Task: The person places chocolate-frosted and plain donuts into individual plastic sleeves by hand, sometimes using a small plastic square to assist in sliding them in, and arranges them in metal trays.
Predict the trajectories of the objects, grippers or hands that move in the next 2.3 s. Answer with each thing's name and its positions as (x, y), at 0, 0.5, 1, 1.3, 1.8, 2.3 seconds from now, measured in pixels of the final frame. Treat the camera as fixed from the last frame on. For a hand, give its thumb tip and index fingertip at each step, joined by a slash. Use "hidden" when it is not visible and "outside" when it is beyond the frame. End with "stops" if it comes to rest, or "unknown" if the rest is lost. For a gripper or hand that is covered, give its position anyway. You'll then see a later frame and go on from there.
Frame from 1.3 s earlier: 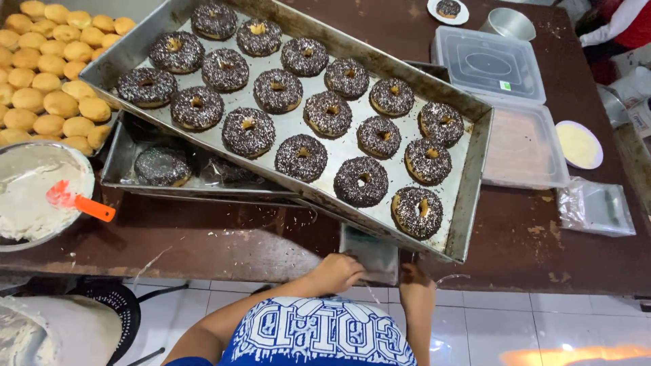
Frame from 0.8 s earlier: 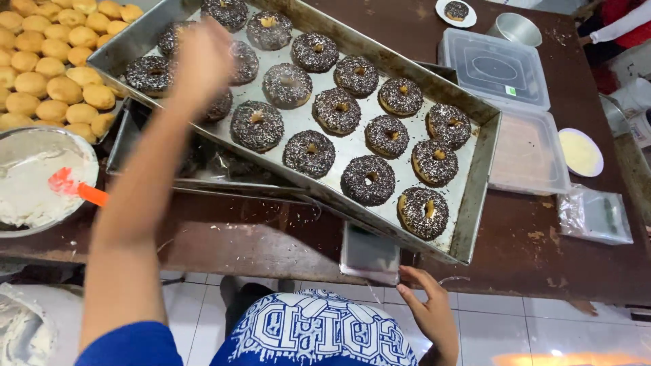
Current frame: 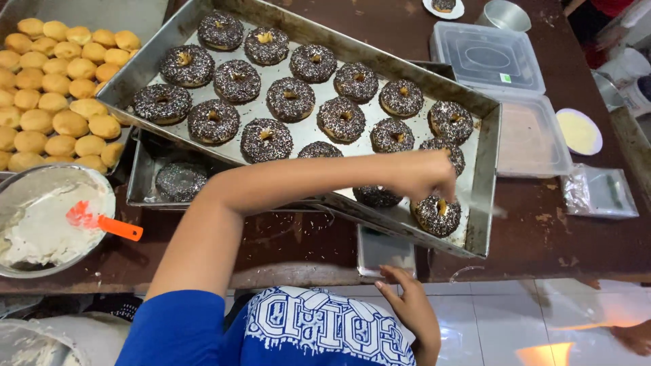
clear plastic sleeve: (471, 201) (384, 179) (345, 181) (338, 181) (326, 172) (332, 46)
left hand: (427, 183)/(449, 195) (348, 193)/(375, 180) (316, 201)/(330, 182) (302, 195)/(317, 174) (294, 178)/(306, 154) (306, 53)/(322, 32)
right hand: (378, 284)/(382, 266) (421, 295)/(417, 277) (470, 191)/(471, 184) (453, 185)/(457, 188) (456, 183)/(446, 190) (460, 193)/(449, 184)

